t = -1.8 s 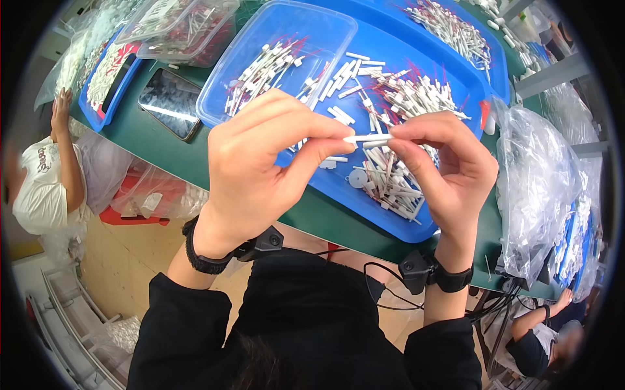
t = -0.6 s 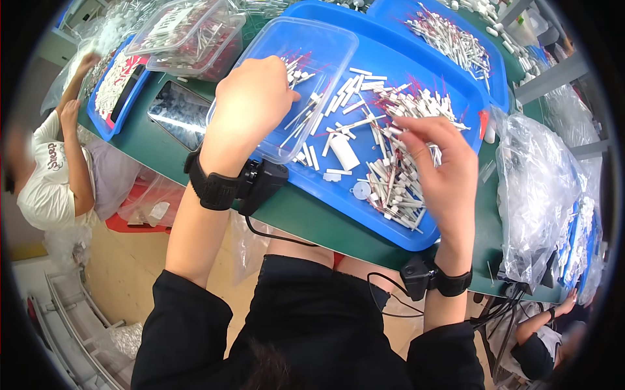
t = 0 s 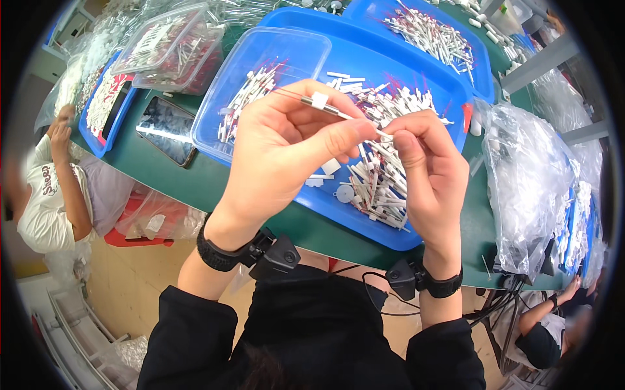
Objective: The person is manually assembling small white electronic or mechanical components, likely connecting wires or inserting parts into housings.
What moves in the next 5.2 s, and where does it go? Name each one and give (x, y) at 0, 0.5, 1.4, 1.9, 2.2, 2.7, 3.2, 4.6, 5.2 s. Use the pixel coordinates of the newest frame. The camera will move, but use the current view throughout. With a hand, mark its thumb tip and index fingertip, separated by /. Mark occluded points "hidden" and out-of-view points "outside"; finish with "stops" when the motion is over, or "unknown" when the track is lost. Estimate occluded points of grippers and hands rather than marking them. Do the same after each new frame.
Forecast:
white rod component with red wires: (337, 112) (346, 129) (366, 151) (374, 140) hidden hidden hidden hidden hidden
white rod component with red wires: hidden hidden hidden hidden hidden (271, 89) (326, 116) (360, 151) (362, 135)
left hand: (357, 130)/(354, 116) (364, 136)/(361, 125) (344, 154)/(354, 139) (333, 130)/(343, 81) (263, 102)/(268, 84) (273, 89)/(269, 81) (320, 118)/(318, 95) (333, 152)/(347, 139) (331, 145)/(329, 116)
right hand: (392, 136)/(386, 136) (402, 132)/(398, 131) (382, 153)/(383, 145) (375, 153)/(387, 133) (388, 136)/(394, 112) (356, 154)/(361, 155) (376, 149)/(370, 122) (379, 154)/(382, 145) (367, 152)/(373, 128)

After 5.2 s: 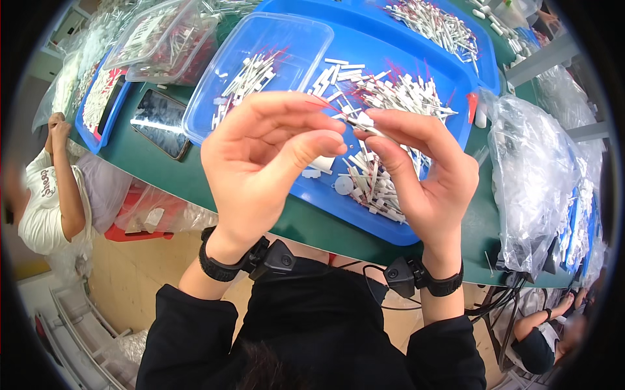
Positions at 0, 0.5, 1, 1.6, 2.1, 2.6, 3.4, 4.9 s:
white rod component with red wires: hidden hidden hidden hidden hidden (276, 80) (360, 134) hidden
left hand: (329, 134)/(327, 103) (331, 135)/(342, 106) (255, 99)/(251, 92) (250, 67)/(249, 70) (263, 82)/(272, 76) (265, 92)/(264, 81) (329, 134)/(347, 119) (262, 80)/(259, 71)
right hand: (368, 142)/(375, 116) (370, 138)/(378, 123) (368, 139)/(374, 124) (343, 170)/(315, 147) (356, 159)/(338, 144) (363, 136)/(355, 120) (388, 136)/(386, 119) (345, 154)/(323, 124)

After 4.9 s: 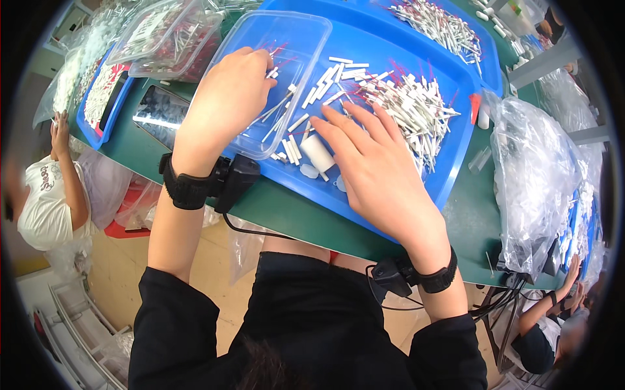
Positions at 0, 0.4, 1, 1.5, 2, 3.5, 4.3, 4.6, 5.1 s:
white rod component with red wires: hidden (272, 58) (295, 104) (304, 101) (323, 114) hidden hidden hidden hidden
white rod component with red wires: hidden hidden hidden hidden hidden hidden (276, 90) (283, 92) (296, 97)
left hand: (265, 78)/(262, 69) (274, 67)/(265, 63) (272, 108)/(262, 97) (265, 108)/(272, 90) (289, 113)/(294, 97) (263, 107)/(258, 99) (270, 97)/(288, 76) (273, 102)/(292, 88) (257, 91)/(280, 73)
right hand: (347, 152)/(326, 123) (339, 152)/(327, 132) (306, 146)/(311, 138) (350, 128)/(355, 126) (368, 136)/(365, 112) (311, 159)/(308, 149) (354, 147)/(352, 130) (331, 159)/(328, 146) (343, 142)/(340, 130)

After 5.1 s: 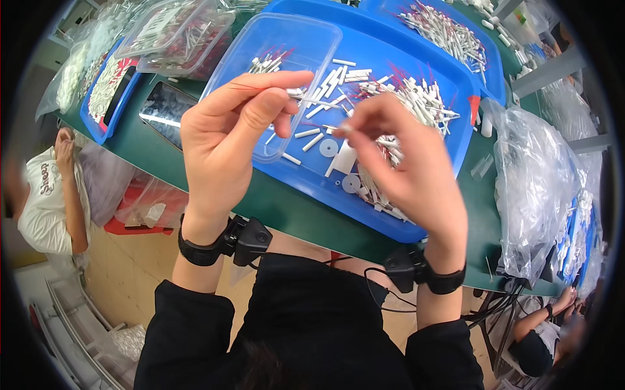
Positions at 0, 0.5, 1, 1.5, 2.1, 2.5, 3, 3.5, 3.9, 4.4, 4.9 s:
white rod component with red wires: (311, 100) (341, 110) (362, 128) hidden hidden hidden hidden hidden hidden hidden hidden
left hand: (273, 92)/(295, 76) (297, 99)/(319, 88) (333, 121)/(344, 115) (348, 111)/(348, 106) (365, 113)/(360, 105) (252, 80)/(248, 81) (251, 80)/(254, 65) (253, 38)/(252, 37) (351, 112)/(351, 97) (369, 130)/(377, 110) (340, 119)/(352, 93)
right hand: (353, 146)/(350, 134) (384, 128)/(375, 117) (373, 136)/(378, 120) (434, 97)/(445, 80) (440, 98)/(443, 91) (377, 134)/(374, 118) (318, 160)/(316, 159) (424, 92)/(425, 82) (391, 119)/(386, 104) (392, 131)/(392, 121) (426, 115)/(425, 108)

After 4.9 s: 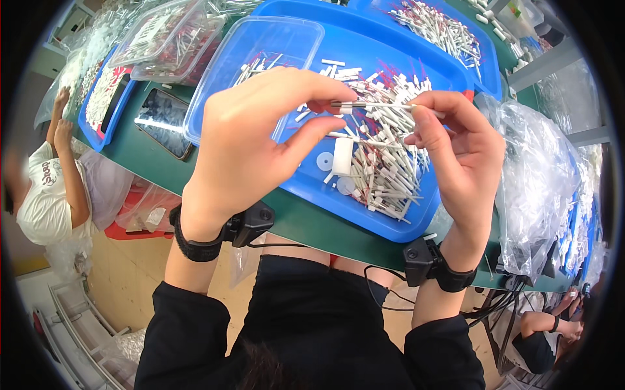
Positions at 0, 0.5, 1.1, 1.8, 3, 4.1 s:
white rod component with red wires: (376, 105) (363, 122) hidden hidden hidden hidden
white rod component with red wires: hidden hidden hidden hidden (304, 87) (343, 100)
left hand: (328, 120)/(339, 94) (332, 121)/(338, 115) (260, 71)/(260, 50) (260, 95)/(254, 90) (295, 89)/(310, 81) (311, 105)/(316, 88)
right hand: (416, 113)/(415, 106) (390, 128)/(390, 117) (402, 109)/(415, 80) (338, 118)/(321, 109) (418, 99)/(413, 61) (381, 113)/(379, 101)

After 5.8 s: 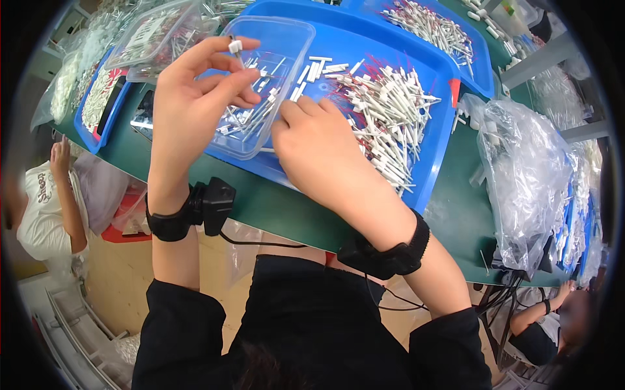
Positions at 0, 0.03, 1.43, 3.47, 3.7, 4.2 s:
white rod component with red wires: (238, 55) (238, 56) (353, 116) hidden hidden hidden
white rod component with red wires: hidden hidden hidden (224, 74) (246, 78) (315, 100)
left hand: (250, 77)/(253, 52) (249, 75)/(253, 51) (325, 120)/(330, 105) (222, 64)/(225, 59) (204, 60)/(210, 49) (260, 85)/(263, 79)
right hand: (291, 147)/(289, 143) (292, 146)/(289, 140) (382, 119)/(382, 110) (289, 151)/(289, 147) (292, 149)/(293, 147) (370, 130)/(365, 111)

